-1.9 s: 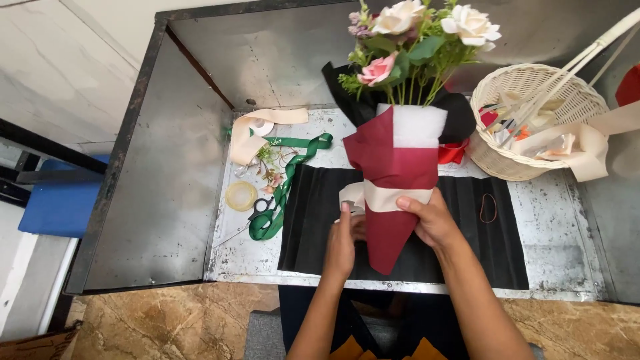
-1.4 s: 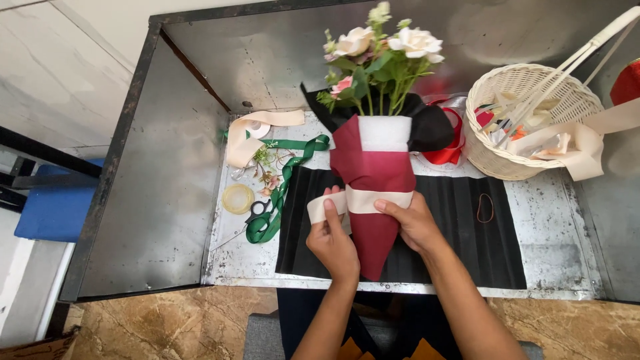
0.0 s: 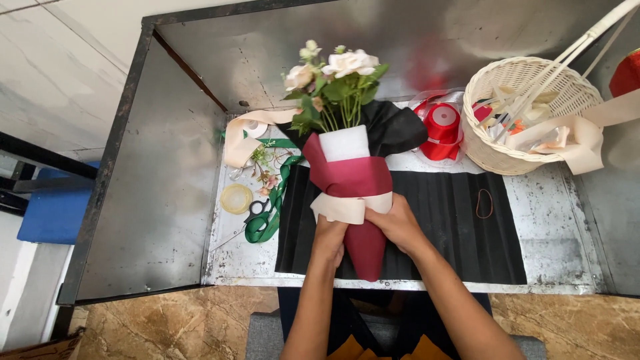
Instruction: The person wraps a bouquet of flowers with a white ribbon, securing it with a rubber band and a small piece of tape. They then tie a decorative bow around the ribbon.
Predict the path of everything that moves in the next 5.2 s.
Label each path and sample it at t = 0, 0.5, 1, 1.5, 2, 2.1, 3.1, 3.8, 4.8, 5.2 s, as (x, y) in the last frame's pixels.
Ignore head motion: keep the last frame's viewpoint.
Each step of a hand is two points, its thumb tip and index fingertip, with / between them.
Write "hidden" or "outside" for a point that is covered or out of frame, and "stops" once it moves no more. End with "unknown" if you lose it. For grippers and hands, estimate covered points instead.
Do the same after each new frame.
flower bouquet in maroon and black paper: (348, 155) (321, 157) (323, 155) (320, 157) (318, 156) (316, 154) (337, 161) (337, 162) (333, 158) (331, 156)
cream ribbon strip: (350, 207) (339, 197) (344, 204) (352, 201) (370, 200) (371, 198) (372, 197) (360, 209) (363, 193) (354, 194)
left hand: (369, 192)/(343, 192) (346, 190)/(330, 185) (352, 199)/(336, 188) (353, 202)/(336, 185) (338, 199)/(327, 187) (337, 198)/(327, 187) (351, 199)/(341, 190) (345, 198)/(339, 190) (357, 207)/(340, 192) (340, 188)/(323, 191)
right hand: (349, 207)/(356, 194) (358, 210)/(380, 171) (371, 192)/(366, 184) (396, 180)/(382, 183) (413, 180)/(400, 184) (414, 181)/(401, 185) (406, 172)/(398, 185) (377, 202)/(370, 221) (398, 177)/(388, 193) (381, 180)/(370, 199)

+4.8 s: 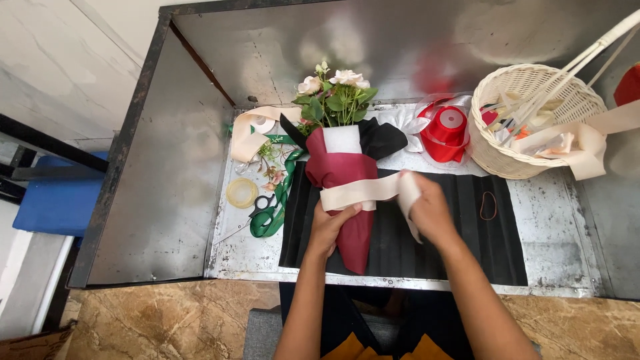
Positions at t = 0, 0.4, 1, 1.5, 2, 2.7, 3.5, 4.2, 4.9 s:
flower bouquet in maroon and black paper: (342, 155) (339, 154) (339, 152) (339, 151) (340, 153) (346, 153) (344, 138) (355, 142) (333, 147)
cream ribbon strip: (370, 191) (361, 192) (368, 191) (384, 199) (399, 200) (362, 224) (359, 203) stops
left hand: (364, 204)/(346, 190) (348, 184)/(329, 188) (341, 188)/(337, 183) (349, 201)/(339, 186) (349, 207)/(340, 190) (354, 220)/(349, 193) (347, 205)/(345, 178) (358, 205)/(353, 184) (358, 205)/(346, 185)
right hand: (406, 175)/(395, 191) (389, 178)/(377, 196) (403, 178)/(395, 196) (436, 176)/(424, 203) (462, 176)/(447, 203) (409, 181)/(399, 179) (406, 209)/(396, 189) (379, 221)/(381, 184) (375, 210)/(390, 199)

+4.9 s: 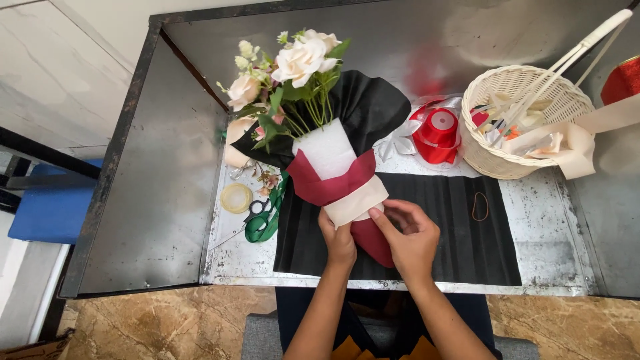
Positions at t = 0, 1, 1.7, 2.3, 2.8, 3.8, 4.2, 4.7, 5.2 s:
flower bouquet in maroon and black paper: (326, 150) (344, 153) (330, 170) (357, 156) (346, 157) (346, 160) (340, 163) (340, 159) (351, 162)
cream ribbon strip: (356, 203) (368, 213) (368, 228) (368, 207) (365, 207) (369, 210) (367, 210) (361, 199) (359, 203)
left hand: (352, 207)/(340, 187) (374, 221)/(359, 193) (333, 212)/(340, 217) (328, 222)/(321, 222) (346, 209)/(358, 222) (356, 211)/(358, 198) (354, 206)/(357, 197) (361, 197)/(356, 191) (367, 199)/(357, 201)
right hand: (368, 213)/(383, 201) (367, 216)/(372, 204) (371, 227)/(366, 217) (381, 210)/(381, 200) (372, 210)/(375, 197) (376, 210)/(376, 200) (374, 212)/(373, 199) (366, 203)/(376, 194) (372, 191)/(371, 194)

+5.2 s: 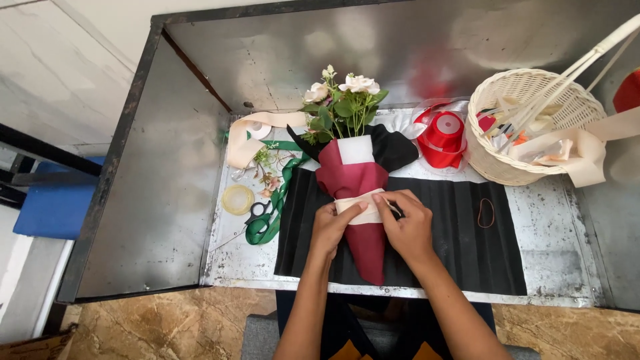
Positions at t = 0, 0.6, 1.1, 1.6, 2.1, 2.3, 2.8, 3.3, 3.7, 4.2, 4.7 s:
flower bouquet in maroon and black paper: (354, 166) (355, 164) (355, 164) (350, 159) (350, 158) (348, 159) (350, 159) (338, 159) (329, 160) (325, 158) (324, 158)
thin brown rubber band: (486, 213) (486, 213) (486, 213) (486, 213) (486, 213) (486, 213) (486, 213) (485, 210) (485, 208) (442, 203) (451, 204)
left hand: (369, 205)/(360, 206) (356, 188)/(358, 199) (345, 184)/(353, 194) (355, 202)/(351, 194) (356, 206)/(352, 193) (352, 208)/(349, 194) (351, 209)/(349, 195) (349, 206)/(345, 196) (344, 204)/(341, 193) (341, 201)/(339, 192) (341, 200)/(340, 191)
right hand: (375, 197)/(374, 199) (387, 182)/(382, 200) (382, 184)/(379, 202) (380, 186)/(377, 193) (381, 193)/(384, 191) (377, 193)/(374, 190) (376, 197)/(378, 184) (449, 200)/(458, 192) (481, 218)/(489, 218) (458, 205)/(453, 196) (460, 202)/(456, 204)

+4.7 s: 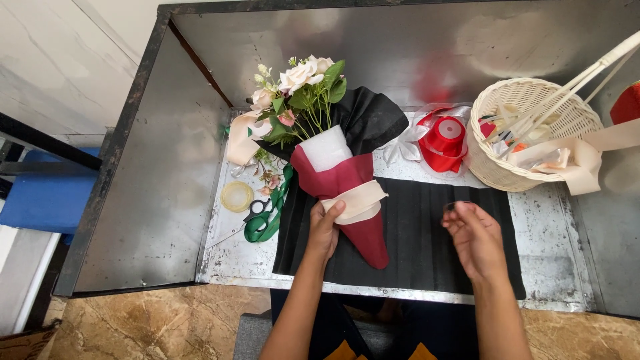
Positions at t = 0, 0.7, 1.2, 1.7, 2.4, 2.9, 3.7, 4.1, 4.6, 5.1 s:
flower bouquet in maroon and black paper: (327, 158) (327, 159) (327, 159) (312, 159) (295, 162) (291, 162) (287, 163) (286, 164) (289, 163) (300, 161)
cream ribbon strip: (356, 203) (355, 202) (355, 202) (345, 199) (339, 199) (337, 197) (334, 195) (333, 196) (340, 196) (349, 198)
thin brown rubber band: (453, 208) (465, 208) (468, 211) (413, 229) (366, 224) (365, 210) (358, 207) (357, 206) (356, 212) (362, 201)
left hand: (343, 200)/(342, 192) (343, 201)/(342, 193) (343, 200)/(343, 192) (330, 196)/(336, 186) (322, 198)/(327, 180) (322, 196)/(328, 187) (320, 193)/(328, 185) (320, 195)/(324, 184) (332, 198)/(332, 190) (341, 197)/(338, 192)
right hand: (461, 206)/(457, 208) (453, 212)/(468, 192) (448, 212)/(480, 186) (398, 254)/(414, 205) (348, 255)/(372, 196) (348, 246)/(367, 182) (338, 231)/(377, 194) (339, 237)/(358, 180) (330, 238)/(357, 177) (335, 234)/(370, 162)

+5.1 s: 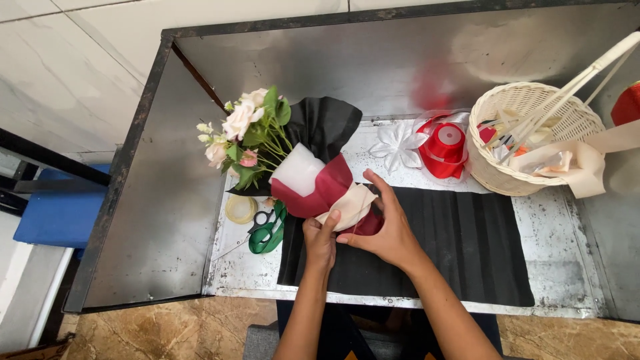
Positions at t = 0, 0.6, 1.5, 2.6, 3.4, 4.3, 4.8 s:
flower bouquet in maroon and black paper: (300, 172) (306, 173) (309, 178) (373, 141) (367, 147) (346, 171) (361, 159)
cream ribbon strip: (350, 207) (351, 212) (358, 218) (383, 202) (384, 206) (375, 218) (379, 208)
thin brown rubber band: (360, 211) (353, 210) (363, 214) (375, 217) (365, 224) (361, 215) (378, 201)
left hand: (341, 206)/(339, 202) (346, 207)/(341, 199) (348, 215)/(338, 201) (371, 221)/(372, 223) (352, 229)/(354, 231) (335, 219)/(338, 219) (332, 209)/(331, 200)
right hand: (336, 244)/(368, 171) (332, 239)/(357, 178) (337, 230)/(354, 198) (391, 194)/(382, 187) (388, 198)/(386, 195) (370, 208)/(376, 206) (371, 201)/(381, 194)

